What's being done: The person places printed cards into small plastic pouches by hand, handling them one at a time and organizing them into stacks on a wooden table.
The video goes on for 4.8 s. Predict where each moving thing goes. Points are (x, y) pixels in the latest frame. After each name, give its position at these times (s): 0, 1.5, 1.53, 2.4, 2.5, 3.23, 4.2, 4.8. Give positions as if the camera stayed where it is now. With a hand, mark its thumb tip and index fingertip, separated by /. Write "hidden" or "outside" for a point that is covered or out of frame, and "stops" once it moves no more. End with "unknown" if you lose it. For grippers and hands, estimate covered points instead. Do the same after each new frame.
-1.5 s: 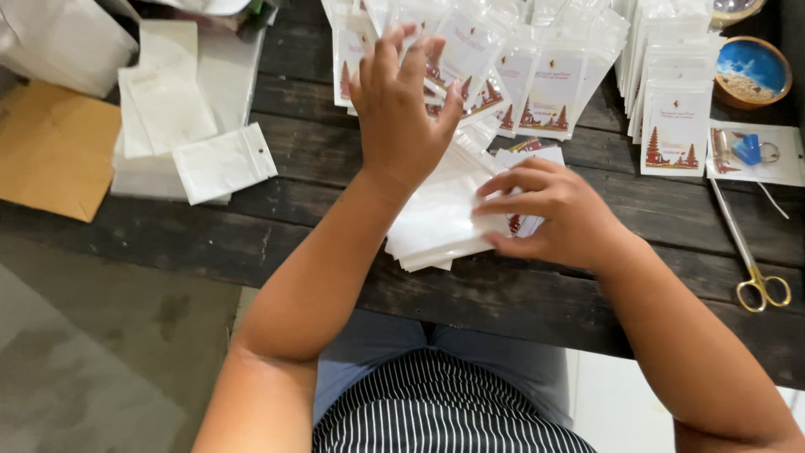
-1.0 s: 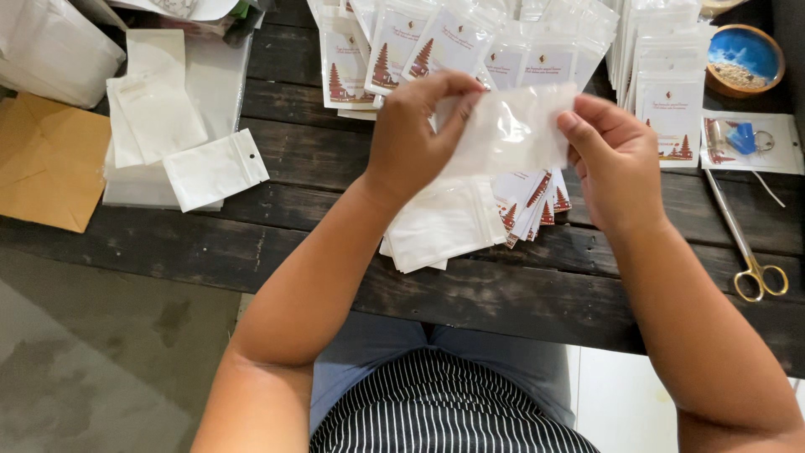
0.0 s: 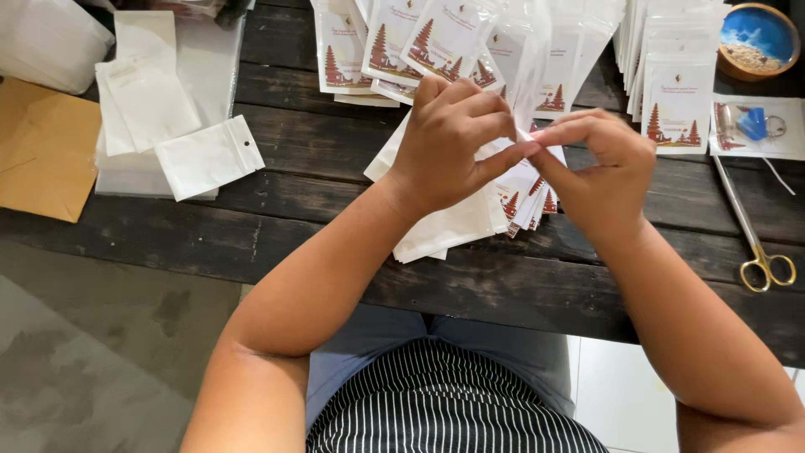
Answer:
small clear-front white zip pouch: (525, 94) (501, 95) (501, 95) (513, 120) (513, 125) (513, 135) (482, 84) (488, 119)
white card with red temple print: (513, 191) (513, 191) (513, 191) (513, 191) (513, 191) (513, 191) (520, 171) (571, 80)
left hand: (539, 147)/(508, 140) (513, 145)/(492, 159) (513, 145)/(492, 159) (537, 155)/(546, 74) (547, 154)/(553, 76) (525, 142)/(557, 95) (514, 114)/(496, 36) (524, 159)/(523, 80)
right hand: (522, 139)/(538, 139) (527, 135)/(539, 150) (528, 136)/(540, 150) (543, 129)/(549, 124) (541, 129)/(537, 124) (521, 150)/(535, 143) (522, 149)/(536, 131) (587, 92)/(611, 83)

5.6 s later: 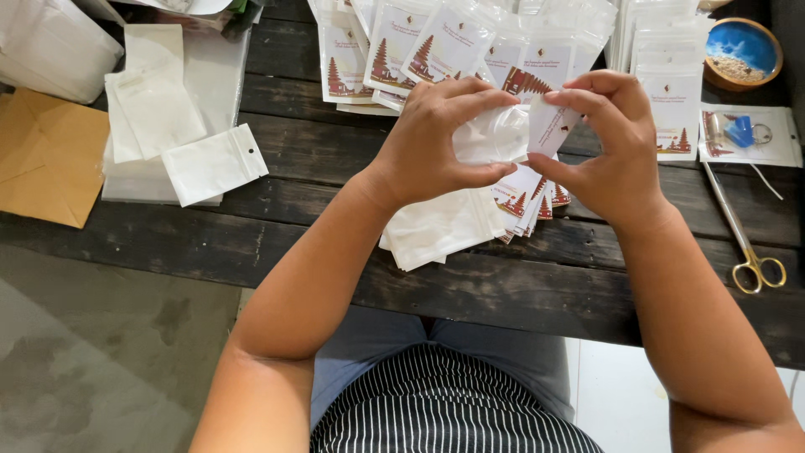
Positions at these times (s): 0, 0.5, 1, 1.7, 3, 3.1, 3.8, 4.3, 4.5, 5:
small clear-front white zip pouch: (481, 133) (477, 112) (463, 100) (467, 102) (480, 117) (480, 117) (492, 130) (527, 107) (531, 89) (552, 50)
white card with red temple print: (543, 113) (546, 89) (538, 90) (523, 108) (493, 117) (491, 117) (484, 135) (513, 114) (516, 102) (546, 61)
left hand: (514, 168)/(516, 109) (515, 151)/(500, 70) (494, 136)/(474, 51) (495, 139)/(491, 61) (510, 161)/(504, 69) (512, 160)/(508, 71) (525, 156)/(524, 86) (477, 115)/(499, 78) (473, 106)/(485, 77) (495, 137)/(497, 90)
right hand: (525, 150)/(552, 100) (530, 131)/(567, 80) (525, 128)/(569, 70) (528, 130)/(537, 95) (529, 131)/(523, 112) (533, 130)/(525, 114) (504, 159)/(505, 126) (559, 113)/(562, 93) (561, 111)/(622, 55) (576, 89)/(578, 57)

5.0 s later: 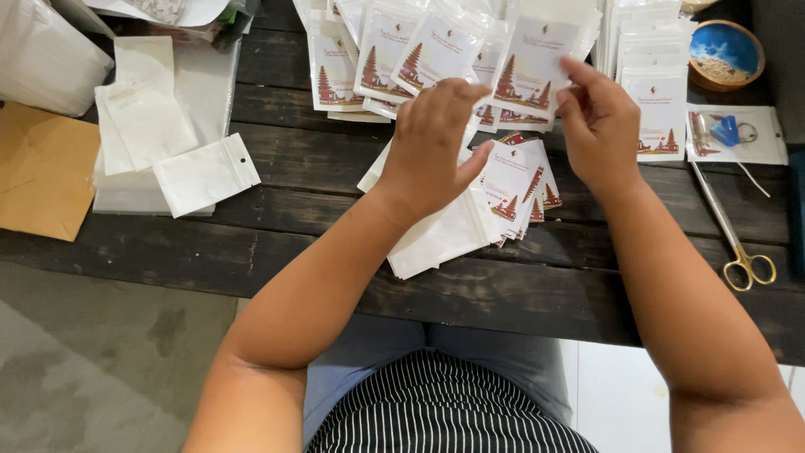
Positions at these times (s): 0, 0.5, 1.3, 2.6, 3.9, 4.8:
small clear-front white zip pouch: (538, 57) (531, 74) (524, 72) stops
white card with red temple print: (533, 68) (527, 86) (522, 82) stops
small clear-front white zip pouch: (443, 233) (443, 233) (443, 233) (489, 132) (507, 94) (513, 106)
left hand: (486, 143)/(486, 97) (482, 152)/(431, 136) (457, 127)/(423, 129) (473, 123)/(459, 114) (445, 99)/(453, 124) (506, 146)/(500, 143)
right hand: (564, 94)/(565, 62) (544, 106)/(545, 90) (525, 128)/(548, 163) (535, 119)/(541, 123) (560, 107)/(553, 99) (500, 160)/(518, 153)

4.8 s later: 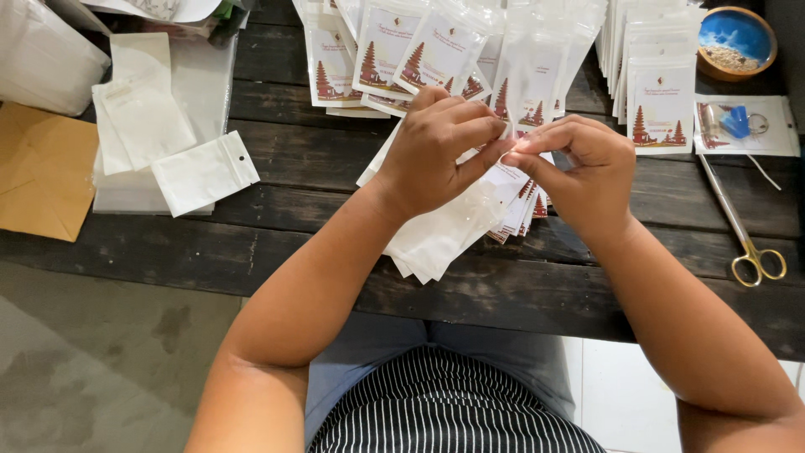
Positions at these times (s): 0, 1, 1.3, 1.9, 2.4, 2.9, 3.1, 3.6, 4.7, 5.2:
small clear-front white zip pouch: (516, 101) (508, 145) (498, 139) (492, 143) (491, 165) (484, 166) (485, 166) (484, 165) (490, 120) (474, 101)
white card with red temple print: (506, 190) (506, 190) (506, 190) (506, 190) (506, 190) (506, 190) (506, 190) (506, 190) (506, 190) (512, 170)
left hand: (509, 141)/(502, 139) (536, 182)/(542, 94) (525, 157)/(532, 91) (498, 185)/(529, 88) (527, 220)/(536, 120) (521, 201)/(530, 130) (521, 201)/(529, 129) (522, 205)/(528, 123) (515, 158)/(500, 82) (504, 128)/(479, 62)
right hand: (502, 156)/(521, 149) (530, 149)/(547, 148) (528, 139)/(521, 142) (543, 146)/(522, 144) (519, 166)/(523, 167) (507, 188)/(513, 178) (502, 196)/(511, 184) (503, 197)/(536, 193) (570, 101)/(545, 130) (510, 184)/(524, 158)

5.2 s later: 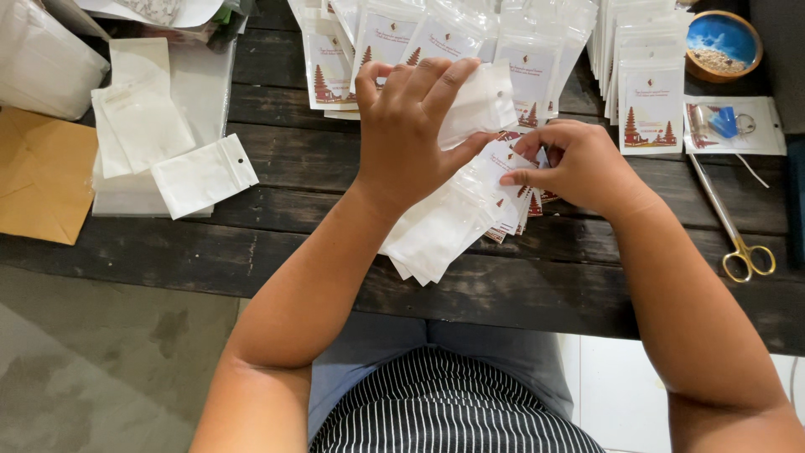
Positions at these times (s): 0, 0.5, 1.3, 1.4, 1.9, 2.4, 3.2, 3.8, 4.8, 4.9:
small clear-front white zip pouch: (468, 103) (469, 103) (483, 137) (482, 136) (482, 131) (480, 125) (463, 103) (459, 105) (458, 115) (457, 112)
white card with red temple print: (506, 170) (520, 146) (527, 99) (529, 104) (530, 95) (530, 101) (543, 79) (518, 104) (508, 110) (505, 101)
left hand: (498, 129)/(472, 65) (500, 137)/(471, 62) (512, 180)/(495, 106) (511, 178)/(494, 104) (510, 172)/(493, 97) (509, 164)/(497, 100) (495, 133)/(468, 63) (492, 134)/(470, 64) (493, 154)/(479, 75) (489, 143)/(473, 64)
right hand: (505, 185)/(518, 159) (533, 132)/(539, 128) (531, 140)/(551, 77) (508, 154)/(539, 88) (512, 135)/(526, 111) (506, 148)/(530, 114) (541, 111)/(581, 64) (527, 121)/(545, 97) (517, 134)/(542, 78) (528, 126)/(569, 57)

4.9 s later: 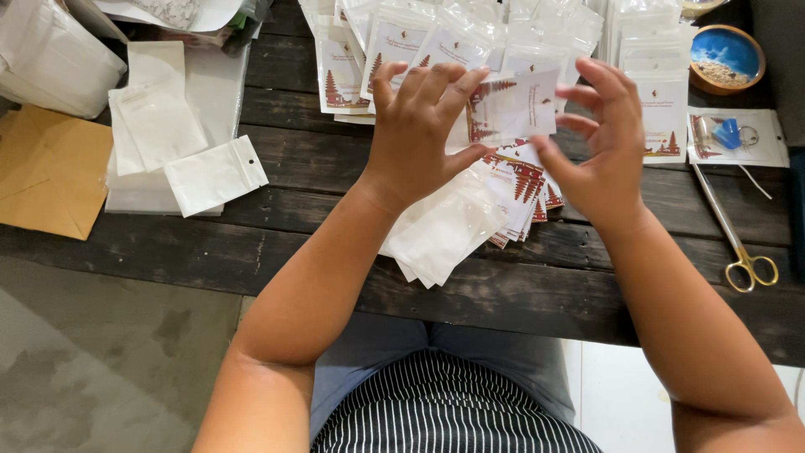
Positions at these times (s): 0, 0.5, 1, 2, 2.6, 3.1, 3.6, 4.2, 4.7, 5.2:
small clear-front white zip pouch: (465, 118) (481, 127) (489, 139) (541, 74) (534, 76) stops
white card with red temple print: (513, 108) (489, 127) (485, 143) (536, 93) stops
small clear-front white zip pouch: (448, 228) (448, 228) (448, 228) (448, 228) (448, 228) (480, 175) (490, 145) (501, 88) (520, 104) (500, 117)
left hand: (495, 150)/(482, 73) (512, 164)/(497, 82) (518, 175)/(512, 103) (483, 116)/(487, 72) (468, 106)/(470, 76) (482, 114)/(477, 103) (470, 125)/(470, 123) (477, 98)/(434, 78) (527, 156)/(519, 130) (507, 145)/(492, 157)
right hand: (534, 133)/(576, 68) (533, 134)/(527, 119) (546, 135)/(509, 135) (538, 115)/(557, 107) (498, 185)/(504, 162) (480, 190)/(501, 133) (530, 128)/(548, 119) (558, 124)/(574, 122) (527, 141)/(533, 145) (519, 147)/(531, 144)

